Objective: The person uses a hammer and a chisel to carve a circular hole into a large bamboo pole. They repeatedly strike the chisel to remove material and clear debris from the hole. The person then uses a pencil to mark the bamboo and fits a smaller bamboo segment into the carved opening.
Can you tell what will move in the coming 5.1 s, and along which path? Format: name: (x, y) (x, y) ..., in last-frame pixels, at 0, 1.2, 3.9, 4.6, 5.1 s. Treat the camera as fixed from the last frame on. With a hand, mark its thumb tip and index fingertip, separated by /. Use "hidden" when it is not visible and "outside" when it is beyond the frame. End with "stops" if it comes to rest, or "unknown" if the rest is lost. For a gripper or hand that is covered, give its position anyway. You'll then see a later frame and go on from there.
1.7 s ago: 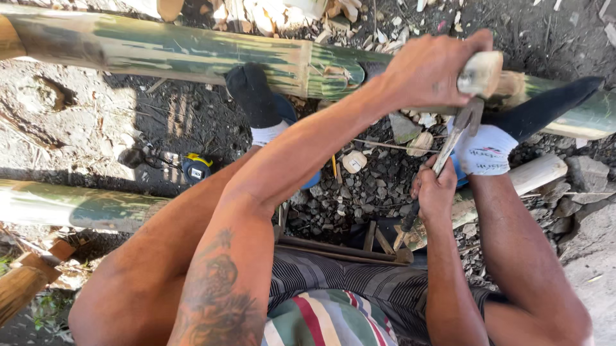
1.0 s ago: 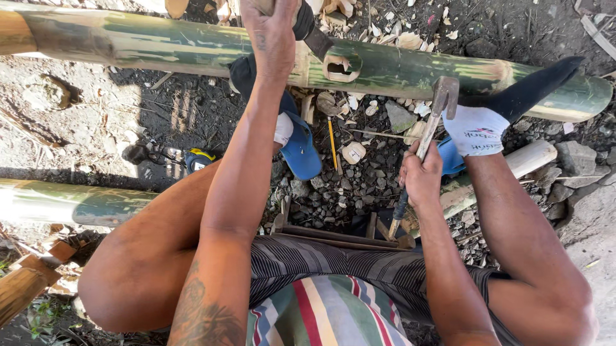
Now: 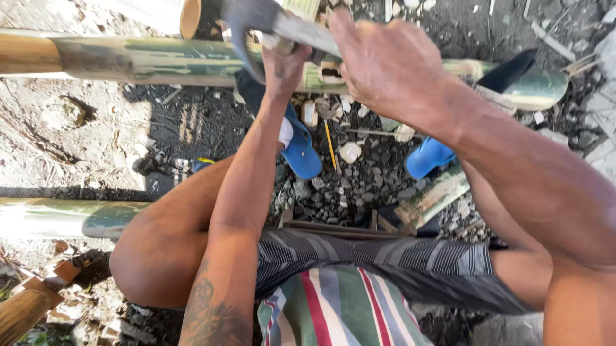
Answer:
claw hammer with wooden handle: (313, 37) (193, 20) (409, 118) (418, 14) (392, 8)
chisel with wooden handle: (282, 48) hidden hidden hidden (337, 13)
left hand: (309, 41)/(306, 35) (315, 53)/(304, 37) unknown
right hand: (342, 57)/(341, 22) (289, 77)/(287, 26) (401, 128)/(402, 124) (397, 40)/(393, 23) (383, 39)/(383, 26)

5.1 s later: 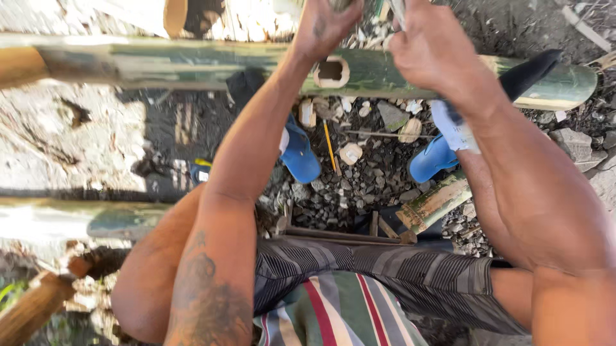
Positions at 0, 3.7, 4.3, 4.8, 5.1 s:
claw hammer with wooden handle: (398, 13) (379, 44) (389, 73) (429, 121) (453, 104)
chisel with wooden handle: (337, 10) (329, 39) (342, 51) (336, 52) (333, 54)
left hand: (356, 6)/(350, 10) (346, 29)/(337, 18) (354, 54)/(346, 19) unknown
right hand: (387, 49)/(387, 34) (386, 61)/(395, 50) (390, 86)/(395, 78) (419, 133)/(419, 129) (437, 112)/(440, 111)

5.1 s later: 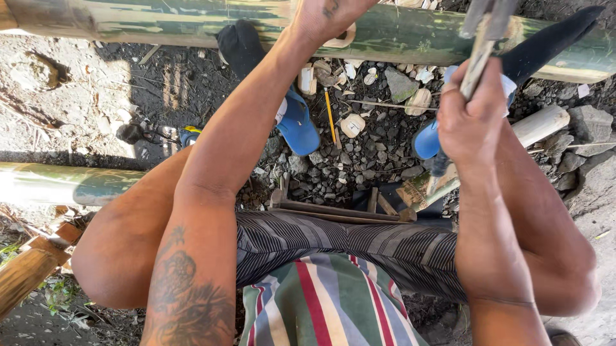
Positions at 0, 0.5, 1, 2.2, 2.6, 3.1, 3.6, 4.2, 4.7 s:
claw hammer with wooden handle: (474, 72) (423, 46) (409, 29) (378, 49) (374, 49) (452, 85) (465, 82) (520, 20) (402, 6)
chisel with wooden handle: (340, 8) (333, 9) (338, 3) (331, 18) (335, 25) (365, 8) (318, 8) (317, 20) (324, 24)
right hand: (454, 81)/(458, 81) (419, 65)/(430, 47) (407, 58)/(421, 38) (381, 69)/(388, 54) (380, 79)/(390, 63) (436, 100)/(437, 97) (447, 80)/(450, 85) (493, 36)/(503, 23) (429, 74)/(439, 62)

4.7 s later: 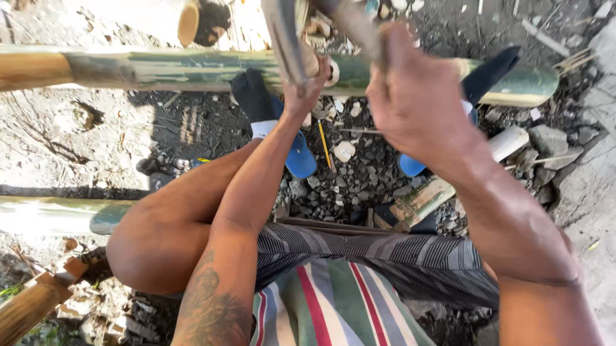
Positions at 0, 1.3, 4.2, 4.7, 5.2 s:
claw hammer with wooden handle: (356, 31) (341, 93) hidden outside (555, 18)
chisel with wooden handle: (308, 65) (309, 94) (351, 19) (347, 15) (342, 22)
left hand: (328, 66)/(309, 52) (330, 76)/(312, 56) (370, 13)/(360, 10) (365, 15)/outside (358, 22)/outside
right hand: (382, 74)/(387, 65) (353, 109)/(359, 99) unknown

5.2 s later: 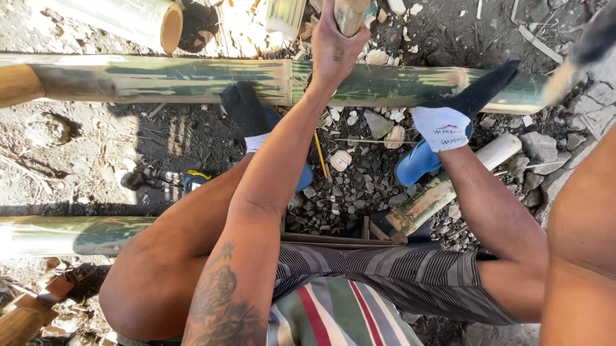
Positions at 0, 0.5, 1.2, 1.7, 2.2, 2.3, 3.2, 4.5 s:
claw hammer with wooden handle: (589, 46) (553, 83) (401, 121) (464, 108) (403, 63) (495, 73) (401, 75) (404, 103)
chisel with wooden handle: (347, 23) (350, 20) (299, 43) (323, 46) (345, 53) (351, 61) (355, 59) (352, 70)
left hand: (365, 24)/outside (367, 29)/(351, 3) (318, 39)/(289, 24) (350, 33)/(344, 45) (366, 61)/(359, 44) (368, 63)/(360, 42) (374, 72)/(365, 38) (373, 86)/(360, 60)
right hand: (438, 24)/(444, 10) (452, 7)/outside (395, 130)/(397, 125) (449, 115)/(451, 116) (417, 90)/(431, 67) (472, 80)/(490, 63) (412, 104)/(425, 81) (401, 131)/(410, 116)

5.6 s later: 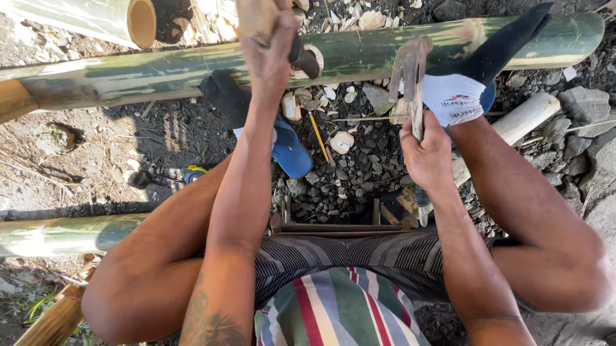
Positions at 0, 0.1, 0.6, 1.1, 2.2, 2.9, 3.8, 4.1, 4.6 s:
claw hammer with wooden handle: (417, 115) (416, 110) (464, 88) (507, 73) (496, 65) (401, 114) (394, 66) (375, 68) (362, 77)
chisel with wooden handle: (274, 31) (284, 27) (319, 45) (326, 43) (330, 52) (286, 24) (326, 60) (324, 55) (315, 69)
left hand: (286, 27)/(283, 17) (310, 21)/(302, 14) (345, 40)/(336, 22) (349, 46)/(343, 20) (351, 61)/(345, 36) (306, 14)/(294, 7) (350, 70)/(346, 44) (347, 66)/(341, 40) (338, 73)/(333, 53)
right hand: (409, 132)/(410, 127) (406, 128)/(407, 125) (441, 100)/(453, 92) (436, 87)/(457, 65) (402, 92)/(412, 76) (391, 126)/(394, 120) (405, 105)/(416, 99) (385, 95)/(400, 80) (377, 102)/(387, 90)

